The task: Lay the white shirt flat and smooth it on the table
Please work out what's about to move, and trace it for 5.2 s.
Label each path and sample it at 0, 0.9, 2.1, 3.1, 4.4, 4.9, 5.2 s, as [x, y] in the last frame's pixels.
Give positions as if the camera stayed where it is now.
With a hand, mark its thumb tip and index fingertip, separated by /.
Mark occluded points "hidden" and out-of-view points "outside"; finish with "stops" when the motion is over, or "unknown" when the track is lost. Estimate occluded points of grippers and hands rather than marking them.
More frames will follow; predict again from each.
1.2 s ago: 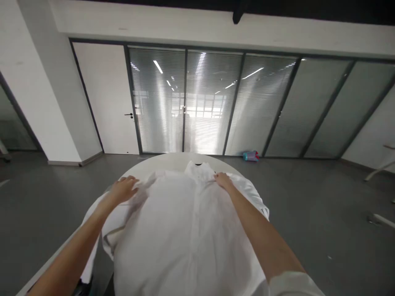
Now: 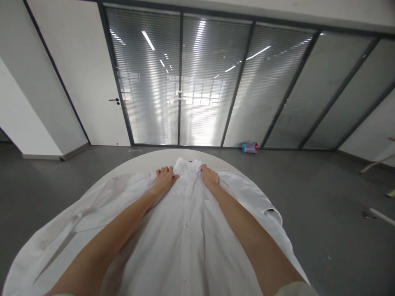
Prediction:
white button-up shirt: [185, 230] [180, 228] [189, 246] [178, 278] [187, 236] [191, 221] [193, 220]
left hand: [179, 176]/[172, 171] [184, 257]/[195, 240] outside outside [174, 174]/[174, 168] [186, 167]/[185, 161] [188, 155]/[188, 152]
right hand: [202, 169]/[203, 169] [230, 200]/[227, 192] [301, 167]/[304, 168] [211, 256]/[231, 204] unknown

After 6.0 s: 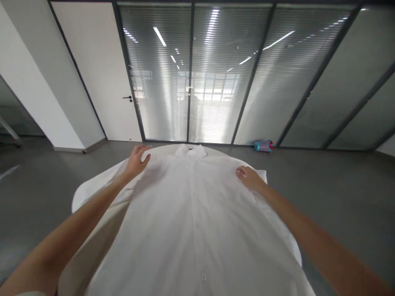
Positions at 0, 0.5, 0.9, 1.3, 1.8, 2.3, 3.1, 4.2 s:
white button-up shirt: [194, 212] [198, 213] [196, 211] [195, 212] [194, 213] [193, 216] [181, 210] [181, 212]
left hand: [149, 155]/[151, 149] [96, 201]/[89, 192] [61, 173]/[58, 173] [50, 181]/[34, 188] [99, 170]/[101, 167] [176, 179]/[171, 168] [152, 292]/[170, 249] [169, 180]/[167, 170]
right hand: [238, 173]/[237, 172] [223, 205]/[220, 199] [223, 205]/[221, 200] [223, 204]/[221, 200] [223, 205]/[220, 200] [226, 207]/[227, 192] [239, 213]/[247, 220] [219, 186]/[220, 176]

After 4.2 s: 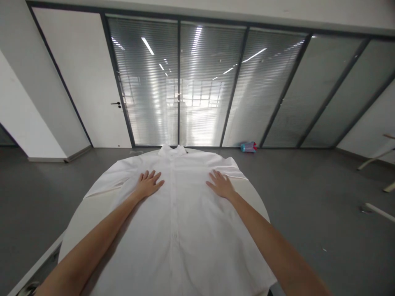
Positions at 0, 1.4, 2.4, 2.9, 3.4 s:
white button-up shirt: [175, 212] [176, 210] [176, 206] [176, 204] [175, 211]
left hand: [163, 181]/[161, 172] [160, 167]/[157, 161] [148, 156]/[150, 156] [151, 157]/[152, 155] [133, 160]/[146, 160]
right hand: [209, 182]/[209, 174] [207, 162]/[208, 161] unknown

